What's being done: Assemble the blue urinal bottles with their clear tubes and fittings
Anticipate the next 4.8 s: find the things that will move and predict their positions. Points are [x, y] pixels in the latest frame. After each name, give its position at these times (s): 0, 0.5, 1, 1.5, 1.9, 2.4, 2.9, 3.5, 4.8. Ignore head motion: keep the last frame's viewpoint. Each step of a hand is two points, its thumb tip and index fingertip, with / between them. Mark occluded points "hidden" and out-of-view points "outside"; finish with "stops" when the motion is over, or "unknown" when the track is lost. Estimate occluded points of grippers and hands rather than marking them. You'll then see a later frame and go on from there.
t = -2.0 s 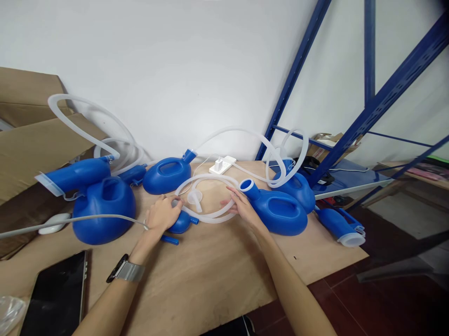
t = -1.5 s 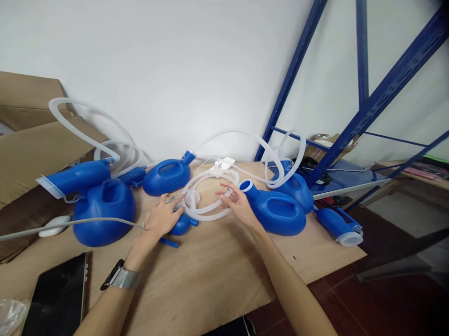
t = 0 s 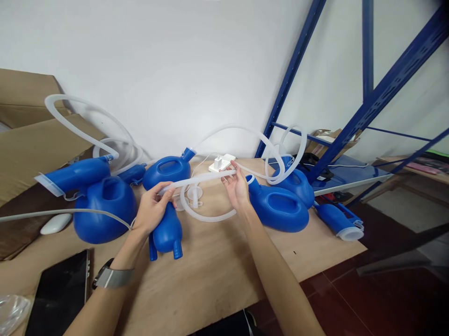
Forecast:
small blue urinal receiver with handle: [166, 231] [161, 230] [181, 235] [168, 205] [169, 204] [184, 202] [185, 201] [185, 206] [181, 207]
clear tube with connector cap: [207, 187] [202, 187] [213, 194] [213, 196] [214, 196] [219, 195] stops
left hand: [177, 187]/[175, 186] [173, 189]/[170, 190] [190, 194]/[186, 189] [149, 186]/[147, 186] [152, 185]/[149, 184] [173, 191]/[172, 189] [182, 198]/[172, 189] [182, 202]/[172, 188] [186, 203]/[171, 200]
right hand: [240, 164]/[232, 160] [221, 173]/[218, 167] [194, 192]/[192, 188] [207, 194]/[211, 193] [207, 193]/[211, 193] [209, 192]/[220, 192] [209, 193]/[221, 192] [210, 194]/[219, 191] [218, 187]/[212, 189]

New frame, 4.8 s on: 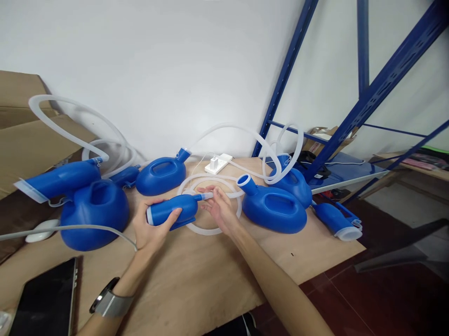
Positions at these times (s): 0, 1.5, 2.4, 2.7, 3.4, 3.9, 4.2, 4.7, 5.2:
left hand: [179, 206]/[163, 203] [185, 210]/[166, 203] [172, 206]/[160, 205] [167, 203]/[157, 203] [166, 203]/[157, 204] [168, 204]/[158, 204] [170, 205]/[161, 204] [175, 208]/[165, 205] [176, 208]/[165, 205]
right hand: [212, 189]/[207, 191] [216, 187]/[210, 184] [206, 194]/[207, 192] [204, 197]/[208, 189] [205, 195]/[201, 196] [201, 198]/[198, 200] [200, 199]/[198, 202] [197, 201]/[197, 204] [200, 198]/[199, 203]

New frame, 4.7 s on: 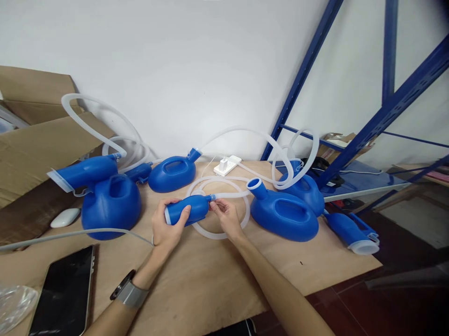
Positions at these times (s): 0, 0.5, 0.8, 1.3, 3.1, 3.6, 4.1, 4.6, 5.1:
small blue urinal receiver with handle: [189, 210] [189, 209] [189, 209] [197, 210] [218, 194] [214, 196] [220, 192] [219, 192] [214, 199]
clear tube with connector cap: [224, 196] [224, 195] [225, 195] [228, 196] [219, 214] stops
clear lid with tether: hidden hidden hidden hidden [182, 205] [182, 207] [180, 201] [180, 205] [174, 197]
left hand: [187, 206]/[177, 203] [188, 206]/[178, 203] [187, 205]/[177, 203] [192, 210]/[182, 198] [179, 196]/[183, 189] [189, 213]/[189, 198] [178, 196]/[177, 195] [184, 197]/[180, 195] [180, 191]/[181, 189]
right hand: [209, 201]/[208, 203] [212, 199]/[209, 203] [212, 199]/[208, 198] [211, 203]/[210, 190] [229, 189]/[229, 186] [224, 190]/[228, 187] [236, 189]/[233, 186] [235, 187]/[231, 186] [232, 190]/[224, 190]

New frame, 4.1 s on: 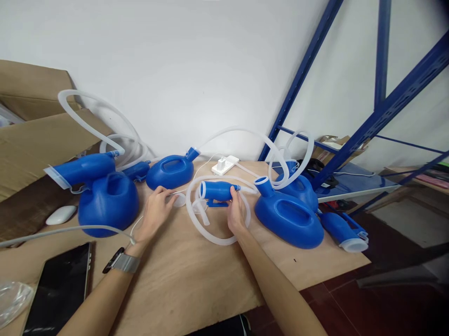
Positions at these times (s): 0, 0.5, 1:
right hand: [234, 188]/[231, 185] [233, 187]/[229, 185] [229, 189]/[222, 189]

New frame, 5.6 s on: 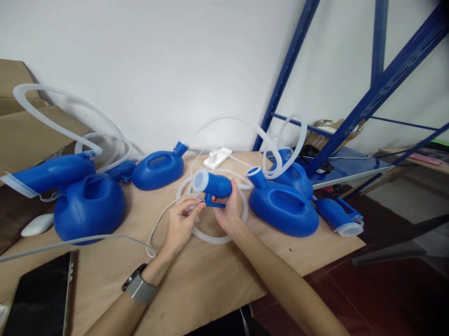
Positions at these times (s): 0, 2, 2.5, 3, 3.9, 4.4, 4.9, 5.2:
small blue urinal receiver with handle: [215, 185] [145, 189] [159, 192] [169, 193] [151, 203] stops
clear tube with connector cap: [213, 211] [209, 191] [210, 189] [216, 185] [212, 182] [200, 174] [202, 180] [204, 180]
clear lid with tether: [200, 181] [121, 201] hidden hidden [130, 213] stops
large blue urinal bottle: [283, 207] [283, 207] [283, 207] [283, 207] [274, 213] [266, 215] [264, 216] [264, 218]
left hand: [206, 205]/[205, 205] [141, 183]/[132, 189] [148, 192]/[143, 188] [162, 195]/[149, 181] [217, 179]/[220, 162] [221, 190]/[231, 180] [231, 204]/[241, 184] [231, 206]/[243, 186]
right hand: [233, 178]/[216, 184] [189, 229]/[188, 203] [209, 199]/[202, 189] [261, 177]/[252, 172] [274, 198]/[272, 189] [264, 201]/[261, 194] [262, 203]/[258, 195] [263, 205]/[258, 198]

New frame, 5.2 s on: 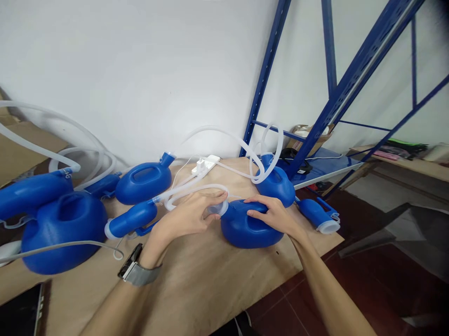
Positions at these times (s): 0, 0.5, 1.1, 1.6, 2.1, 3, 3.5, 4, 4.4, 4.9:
clear tube with connector cap: [189, 190] [185, 190] [190, 191] [199, 195] [191, 198] [193, 197] [188, 205] [190, 193] [183, 191] [188, 189]
large blue urinal bottle: [250, 222] [251, 224] [252, 225] [253, 225] [252, 225] [254, 226] [249, 233] [250, 225] [251, 228] [250, 231]
left hand: [217, 214]/[228, 193] [214, 218]/[229, 200] [220, 221]/[226, 204] [199, 210]/[194, 212] [220, 215]/[222, 211] [213, 208]/[227, 201] [220, 198]/[226, 195] [202, 232]/[195, 238] [229, 203]/[231, 195] [225, 205]/[226, 207]
right hand: [248, 210]/[244, 203] [246, 211]/[244, 203] [246, 211]/[244, 204] [245, 210]/[245, 204] [245, 210]/[246, 204] [246, 211]/[246, 205] [243, 219]/[242, 210] [243, 211]/[240, 196] [242, 215]/[231, 200] [245, 217]/[230, 207]

